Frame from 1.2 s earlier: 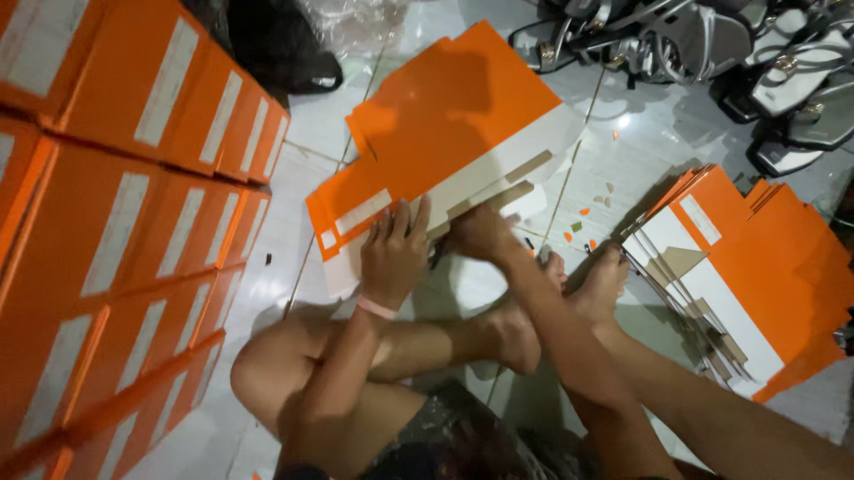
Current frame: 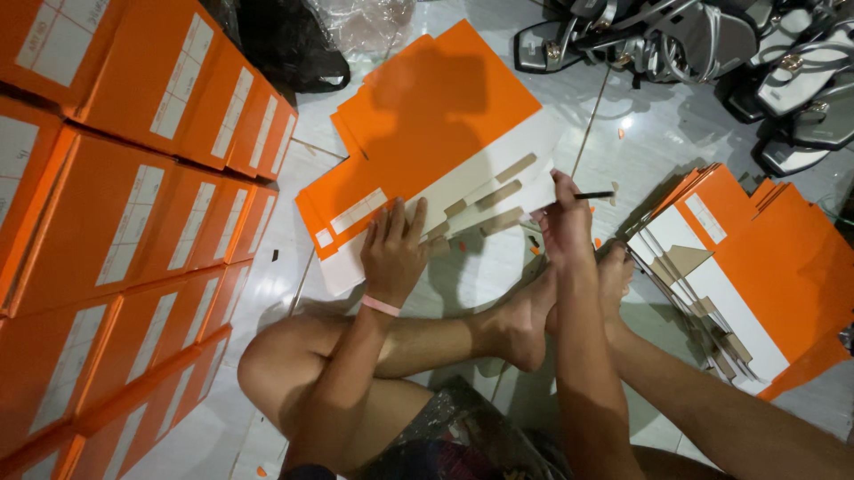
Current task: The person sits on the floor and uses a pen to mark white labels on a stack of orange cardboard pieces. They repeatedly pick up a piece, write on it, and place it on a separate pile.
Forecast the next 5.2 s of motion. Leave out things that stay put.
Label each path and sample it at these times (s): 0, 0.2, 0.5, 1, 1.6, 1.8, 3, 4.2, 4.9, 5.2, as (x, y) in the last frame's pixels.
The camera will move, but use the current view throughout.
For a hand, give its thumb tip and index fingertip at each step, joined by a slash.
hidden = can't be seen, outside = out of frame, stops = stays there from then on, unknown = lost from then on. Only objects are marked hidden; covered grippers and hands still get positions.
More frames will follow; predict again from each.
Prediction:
stack of flat orange and white cardboard box blanks: (440, 149) (442, 136) (442, 137) (440, 137) (433, 162) (436, 169) (477, 159) (462, 180) (468, 171) (468, 169)
black pen: (582, 197) (594, 207) (585, 217) (484, 233) (624, 194) hidden hidden (485, 250) (459, 251) (469, 245)
left hand: (430, 239)/(420, 198) (441, 242)/(424, 192) (438, 235)/(423, 188) (414, 222)/(417, 187) (426, 274)/(418, 237) (359, 212)/(315, 189) (358, 193)/(350, 195) (373, 223)/(361, 204) (387, 207)/(373, 194) (387, 206)/(374, 194)
right hand: (563, 178)/(548, 172) (567, 181)/(554, 161) (548, 190)/(548, 158) (490, 236)/(485, 206) (624, 214)/(641, 188) (577, 164)/(590, 146) (552, 194)/(564, 183) (442, 237)/(450, 238) (413, 235)/(420, 237) (419, 231)/(429, 236)

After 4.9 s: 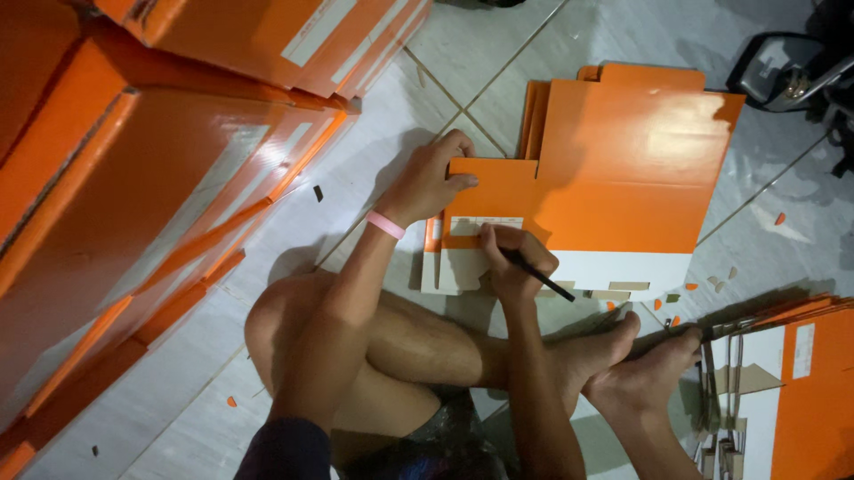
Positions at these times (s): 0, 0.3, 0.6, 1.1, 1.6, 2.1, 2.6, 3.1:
black pen: (534, 272) (545, 268) (545, 268) (545, 266) (547, 263) (558, 262) (560, 264) (550, 260)
right hand: (489, 228)/(495, 232) (495, 224)/(503, 234) (495, 225)/(503, 236) (495, 225)/(503, 235) (498, 225)/(504, 236) (503, 225)/(509, 238) stops

